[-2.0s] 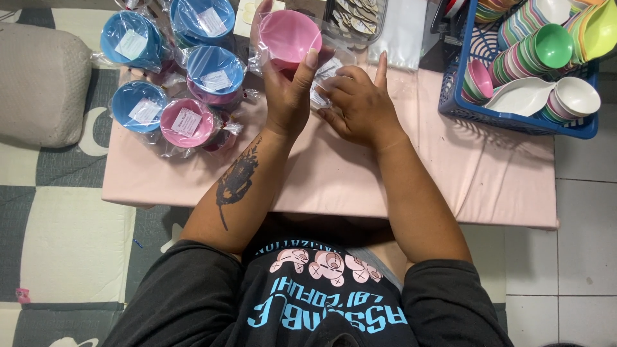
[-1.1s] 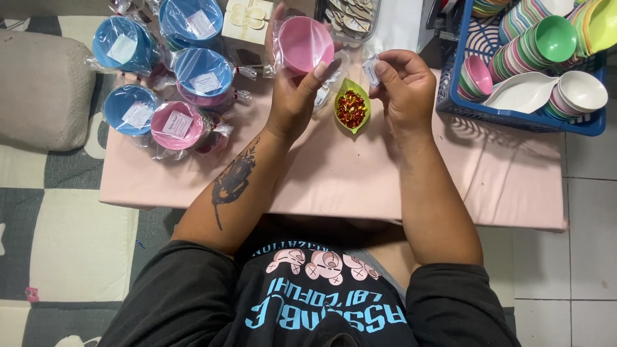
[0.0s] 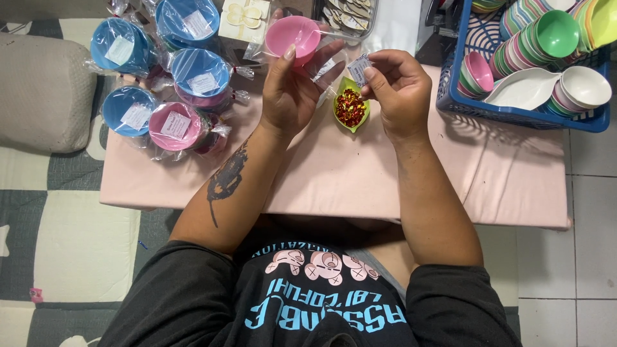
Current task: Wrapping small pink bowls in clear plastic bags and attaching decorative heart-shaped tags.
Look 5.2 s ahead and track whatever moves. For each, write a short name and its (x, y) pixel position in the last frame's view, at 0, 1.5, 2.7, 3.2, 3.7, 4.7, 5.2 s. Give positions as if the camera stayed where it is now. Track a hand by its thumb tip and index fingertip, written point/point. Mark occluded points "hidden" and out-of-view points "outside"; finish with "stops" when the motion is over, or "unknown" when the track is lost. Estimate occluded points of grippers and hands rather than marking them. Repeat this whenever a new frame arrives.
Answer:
pink bowl in clear plastic bag: (293, 40) (317, 50) (336, 57) (351, 68) (346, 69) (338, 87) (337, 81)
small white paper tag: (360, 69) (353, 70) (341, 53) (347, 73) (339, 70) (336, 89) (334, 82)
left hand: (294, 53)/(288, 17) (330, 75)/(299, 16) (334, 68)/(326, 31) (334, 63)/(337, 40) (321, 49)/(332, 39) (348, 100)/(345, 53) (360, 102)/(338, 50)
right hand: (366, 70)/(369, 58) (366, 70)/(369, 62) (384, 62)/(376, 53) (385, 59)/(389, 58) (375, 61)/(375, 62) (366, 71)/(370, 78) (379, 75)/(398, 29)

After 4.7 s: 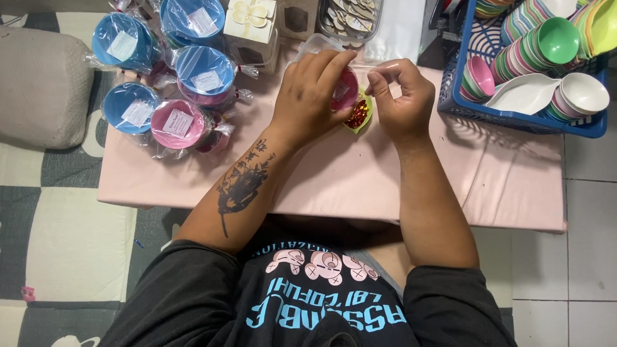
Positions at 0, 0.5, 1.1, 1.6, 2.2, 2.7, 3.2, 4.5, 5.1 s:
pink bowl in clear plastic bag: (342, 87) (342, 81) (351, 88) (351, 96) (348, 102) (345, 111) (344, 121) (345, 117) (343, 92)
small white paper tag: (340, 89) (339, 82) (345, 88) (346, 101) (347, 107) (343, 115) (340, 128) (340, 125) (343, 95)
left hand: (352, 101)/(350, 54) (363, 103)/(343, 50) (368, 102)/(352, 57) (354, 76)/(355, 65) (348, 70)/(355, 73) (354, 79)/(358, 74) (360, 99)/(362, 101) (361, 101)/(362, 101) (339, 63)/(350, 64)
right hand: (371, 71)/(374, 79) (386, 76)/(403, 31) (356, 84)/(368, 41) (353, 88)/(356, 67) (369, 70)/(361, 67) (372, 77)/(390, 43) (371, 74)/(372, 75) (376, 70)/(375, 66) (366, 75)/(370, 71)

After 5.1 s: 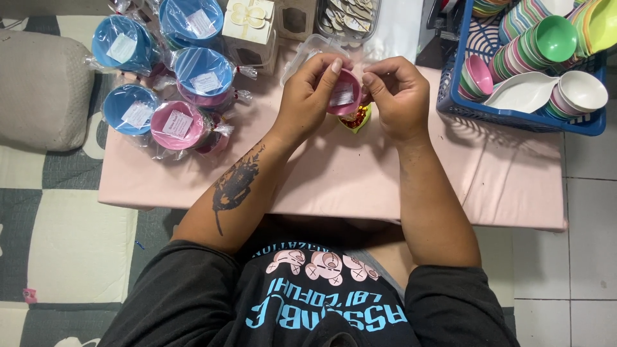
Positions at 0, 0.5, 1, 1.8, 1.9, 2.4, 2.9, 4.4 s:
pink bowl in clear plastic bag: (341, 93) (333, 99) (329, 100) (324, 119) (324, 119) (326, 111) (326, 121) (339, 93)
small white paper tag: (341, 95) (333, 105) (330, 107) (323, 127) (323, 127) (325, 121) (323, 132) (331, 100)
left hand: (337, 64)/(348, 65) (339, 65)/(340, 78) (337, 71)/(339, 80) (345, 97)/(347, 103) (346, 98)/(348, 103) (344, 91)/(345, 98) (342, 105)/(334, 115) (356, 102)/(355, 72)
right hand: (365, 76)/(368, 72) (357, 85)/(364, 82) (366, 86)/(377, 61) (351, 125)/(349, 112) (351, 121)/(352, 113) (353, 100)/(363, 100) (348, 114)/(346, 91) (363, 85)/(364, 83)

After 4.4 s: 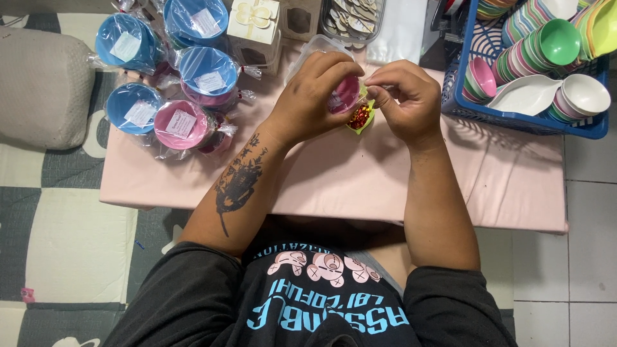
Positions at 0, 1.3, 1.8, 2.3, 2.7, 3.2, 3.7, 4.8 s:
left hand: (360, 103)/(360, 73) (355, 99)/(358, 75) (358, 94)/(360, 74) (360, 87)/(353, 82) (349, 98)/(350, 83) (346, 102)/(347, 90) (353, 106)/(350, 93) (356, 86)/(359, 72)
right hand: (367, 86)/(369, 84) (363, 89)/(367, 82) (363, 86)/(367, 82) (368, 96)/(362, 93) (368, 94)/(360, 89) (356, 108)/(355, 90) (355, 99)/(357, 93) (366, 80)/(368, 76)

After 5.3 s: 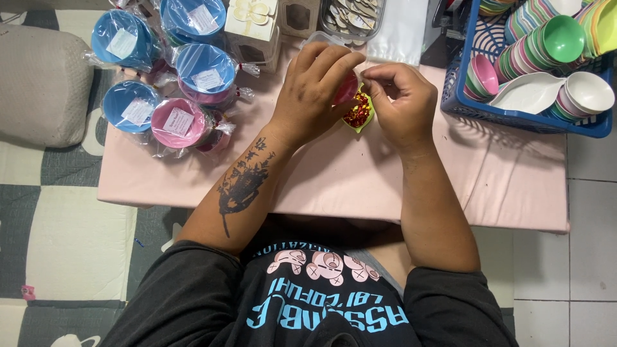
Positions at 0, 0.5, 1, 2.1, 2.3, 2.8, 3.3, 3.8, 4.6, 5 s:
pink bowl in clear plastic bag: (344, 88) (338, 98) (337, 101) (359, 102) (364, 103) (343, 79) (352, 83) (355, 103) (347, 105) (347, 108)
small white paper tag: hidden hidden hidden (361, 108) (374, 113) hidden hidden hidden (346, 112) (341, 116)
left hand: (356, 88)/(358, 60) (355, 94)/(347, 83) (355, 90)/(366, 80) (349, 77)/(362, 65) (350, 86)/(361, 73) (326, 58)/(330, 48) (341, 67)/(346, 55) (351, 81)/(351, 81) (350, 73)/(332, 91) (351, 74)/(350, 78)
right hand: (365, 79)/(368, 73) (361, 88)/(360, 86) (358, 91)/(357, 92) (374, 76)/(363, 81) (370, 82)/(360, 89) (375, 115)/(365, 53) (382, 72)/(364, 65) (372, 73)/(367, 65) (358, 97)/(354, 79) (357, 99)/(354, 86)

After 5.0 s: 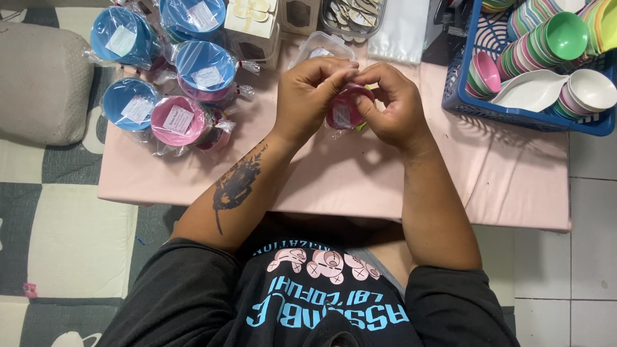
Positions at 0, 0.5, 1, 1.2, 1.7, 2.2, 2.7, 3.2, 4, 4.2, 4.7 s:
pink bowl in clear plastic bag: (348, 106) (350, 108) (352, 112) (351, 100) (349, 103) (340, 104) (338, 107) stops
left hand: (352, 72)/(351, 76) (364, 87)/(368, 84) (361, 81)/(371, 69) (366, 83)/(364, 55) (368, 91)/(361, 86) (360, 89)/(348, 87) (354, 93)/(350, 90) (354, 95)/(348, 92) (348, 93)/(348, 91) (360, 93)/(358, 93) (351, 93)/(348, 95)
right hand: (358, 97)/(355, 84) (352, 99)/(351, 94) (353, 90)/(355, 89) (360, 81)/(361, 80) (369, 81)/(375, 77) (364, 80)/(368, 79) (365, 81)/(366, 83) (365, 85)/(360, 81) (357, 87)/(360, 85) stops

